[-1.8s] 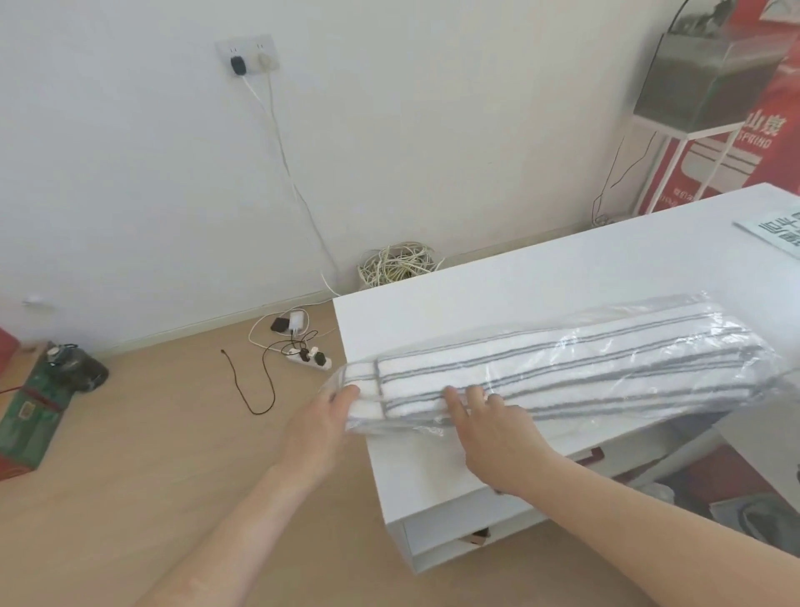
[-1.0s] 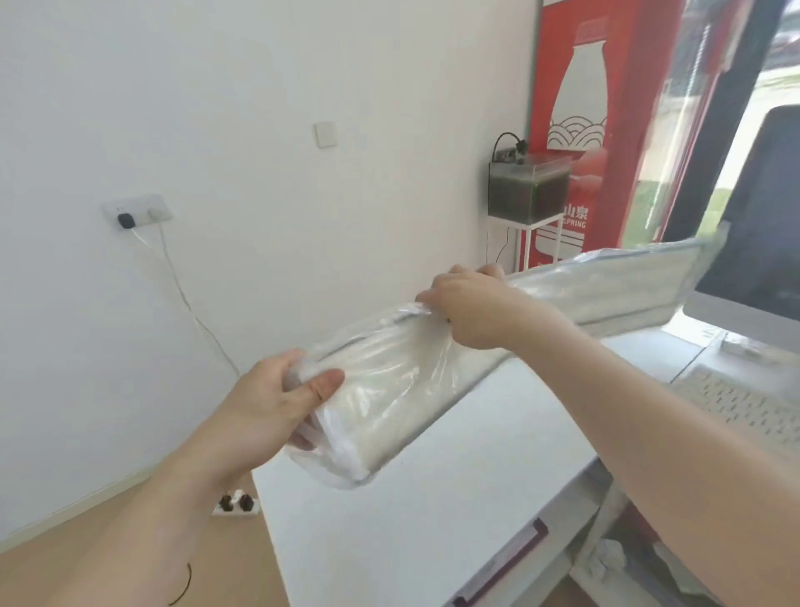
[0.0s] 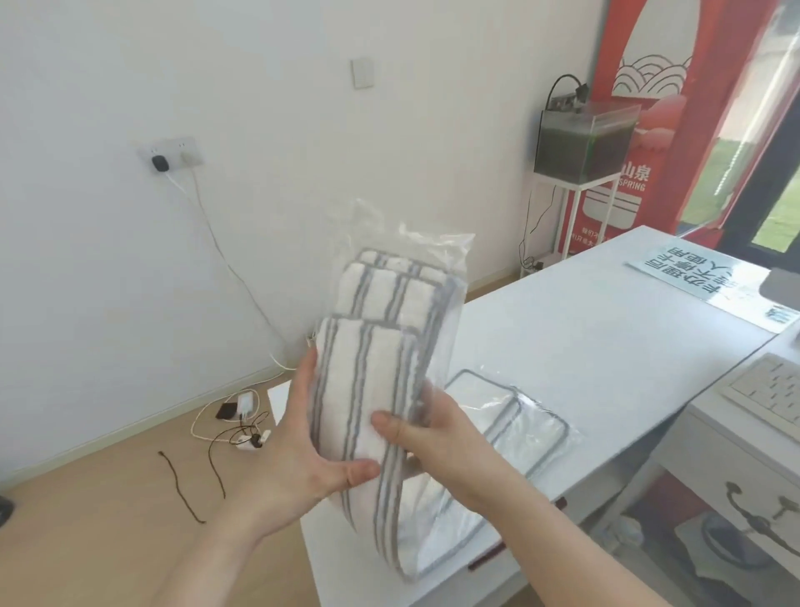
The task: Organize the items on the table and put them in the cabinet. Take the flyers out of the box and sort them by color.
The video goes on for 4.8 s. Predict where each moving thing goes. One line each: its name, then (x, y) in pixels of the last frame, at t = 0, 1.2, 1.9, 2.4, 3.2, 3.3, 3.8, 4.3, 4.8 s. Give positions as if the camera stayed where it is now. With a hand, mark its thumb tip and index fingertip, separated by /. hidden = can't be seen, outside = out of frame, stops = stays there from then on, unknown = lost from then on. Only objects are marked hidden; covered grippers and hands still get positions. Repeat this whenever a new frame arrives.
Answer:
striped mop pads in plastic bag: (400, 463) (507, 452) (564, 433) outside (403, 550) (392, 549) (391, 534) (388, 541) (388, 541)
left hand: (390, 471)/(326, 342) (458, 437)/(492, 357) (585, 484)/(564, 445) outside (424, 605)/(408, 547) outside/(422, 552) (421, 588)/(418, 542) outside outside
right hand: (373, 415)/(372, 387) (524, 437)/(500, 379) (613, 524)/(659, 450) outside (432, 574)/(435, 541) (428, 562)/(427, 530) outside/(498, 584) outside outside

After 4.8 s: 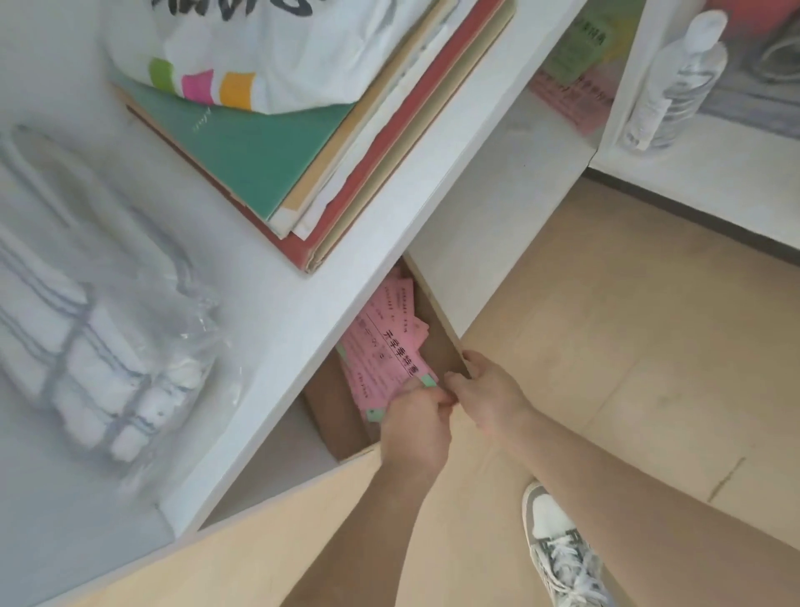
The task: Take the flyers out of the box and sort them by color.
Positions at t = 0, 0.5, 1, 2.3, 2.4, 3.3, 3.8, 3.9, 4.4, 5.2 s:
open brown cardboard box: (381, 357) (547, 417) hidden hidden hidden hidden hidden hidden hidden hidden
pile of pink and green flyers: (385, 350) (555, 448) hidden hidden hidden hidden hidden hidden hidden hidden
left hand: (444, 397)/(454, 389) (458, 523)/(445, 460) unknown
right hand: (450, 373)/(456, 347) (745, 479)/(753, 527) unknown

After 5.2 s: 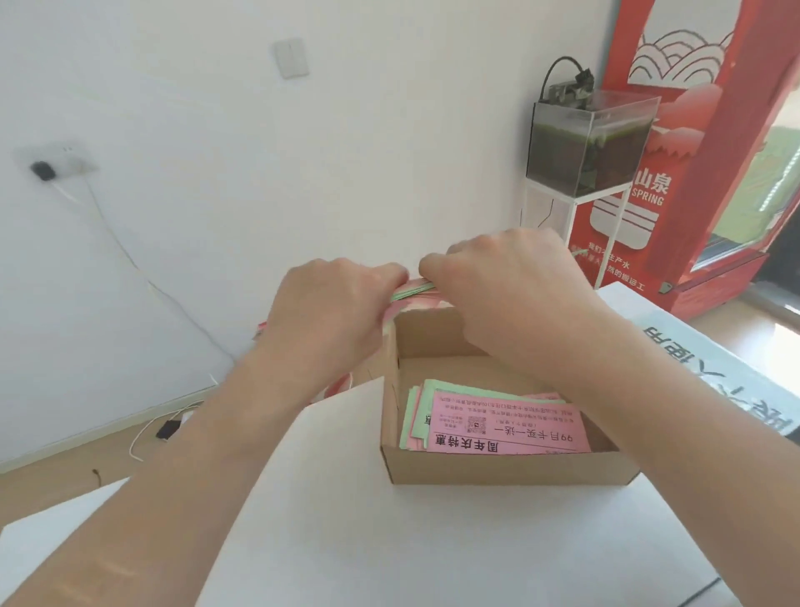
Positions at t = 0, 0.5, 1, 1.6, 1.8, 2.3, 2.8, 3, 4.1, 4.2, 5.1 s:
pile of pink and green flyers: (406, 298) outside outside outside outside outside outside outside outside outside outside
pink back-to-school flyer: hidden hidden hidden hidden hidden hidden outside outside (86, 556) (93, 558) (81, 542)
pink anniversary flyer: hidden hidden hidden outside outside outside outside (279, 567) outside outside outside
left hand: (400, 291)/(398, 283) outside outside outside outside outside outside outside outside (70, 597)/(67, 542) outside
right hand: (468, 276)/(443, 280) outside outside outside/(286, 574) outside/(283, 572) outside/(261, 565) (236, 589)/(267, 533) (240, 576)/(265, 510) (173, 578)/(173, 572) (172, 575)/(166, 571) outside/(136, 599)

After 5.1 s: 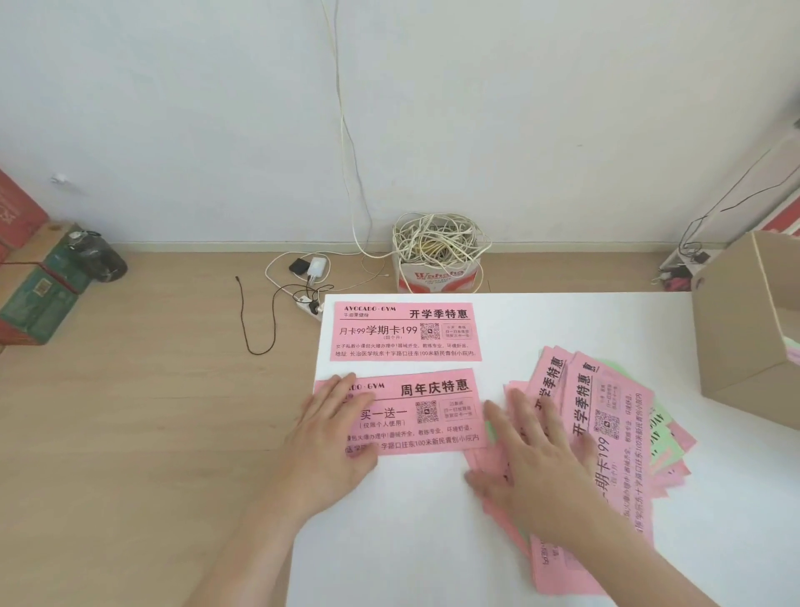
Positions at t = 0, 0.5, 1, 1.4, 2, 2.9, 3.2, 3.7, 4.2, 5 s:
pile of pink and green flyers: (581, 457) (641, 476) (651, 472) (681, 487) (760, 505) stops
pink anniversary flyer: (398, 412) (394, 428) stops
stack of pink flyers: hidden hidden (644, 457) (655, 463) (684, 485) (609, 466) (610, 475) (635, 518) (614, 512) (659, 510)
left hand: (376, 443)/(371, 387) (376, 445)/(377, 397) (643, 496)/(596, 415) (624, 486)/(574, 415) (624, 432)/(634, 436) (526, 464)/(533, 428) (498, 458)/(531, 431) (633, 494)/(602, 401) (625, 494)/(574, 421) (612, 518)/(623, 444)
right hand: (468, 465)/(491, 395) (531, 507)/(537, 411) (677, 497)/(695, 458) (687, 501)/(684, 506) (734, 468)/(726, 407) (667, 456)/(672, 399) (711, 444)/(704, 432) (727, 479)/(731, 475) (673, 401)/(646, 369) (759, 457)/(756, 442)

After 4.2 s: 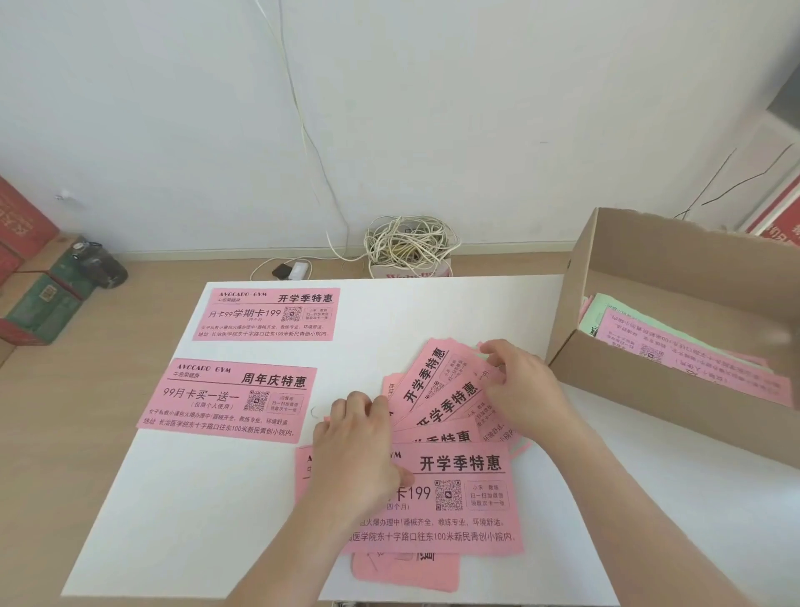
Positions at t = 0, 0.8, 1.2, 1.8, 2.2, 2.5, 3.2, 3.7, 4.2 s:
stack of pink flyers: (412, 482) (432, 476) (445, 474) (443, 479) (444, 474) (441, 472) (434, 447) (455, 403) (461, 409)
left hand: (423, 464)/(389, 395) (407, 488)/(415, 414) (374, 485)/(407, 465) (392, 469)/(430, 455) (391, 483)/(451, 425) (416, 467)/(440, 372) (381, 440)/(403, 411) (445, 392)/(423, 382) (366, 398)/(362, 369)
right hand: (492, 377)/(479, 347) (535, 426)/(527, 410) (550, 422)/(544, 423) (561, 411)/(546, 421) (555, 419)/(548, 413) (547, 439)/(521, 435) (506, 449)/(521, 349) (511, 429)/(532, 368) (533, 427)/(529, 403)

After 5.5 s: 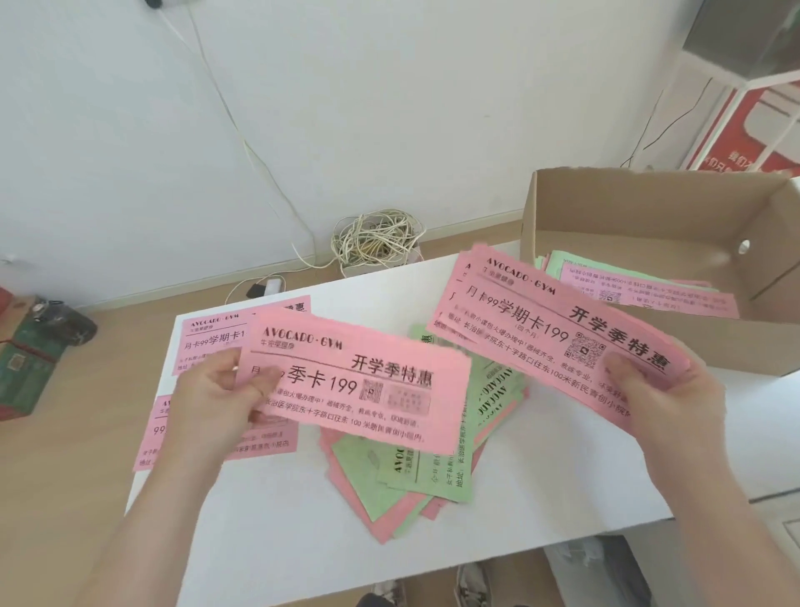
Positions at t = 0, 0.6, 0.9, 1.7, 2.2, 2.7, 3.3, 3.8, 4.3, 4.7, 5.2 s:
stack of pink flyers: (556, 338) (429, 485) (419, 496) (429, 481) (430, 483) (439, 497) (422, 419) (362, 388) (218, 325) (221, 323) (215, 329)
left hand: (279, 366)/(281, 355) (337, 482)/(306, 447) (314, 511)/(318, 504) (328, 460)/(336, 452) (356, 478)/(312, 413) (386, 510)/(388, 483) (359, 442)/(356, 423) (317, 406)/(304, 392) (178, 335)/(159, 299) (217, 359)/(227, 334) (385, 465)/(388, 456)
right hand: (611, 355)/(616, 323) (502, 446)/(480, 449) (508, 469)/(486, 474) (502, 444)/(473, 418) (500, 444)/(495, 404) (496, 449)/(515, 446) (494, 402)/(481, 392) (446, 384)/(432, 353) (302, 315)/(296, 295) (313, 366)/(327, 323) (434, 440)/(447, 377)

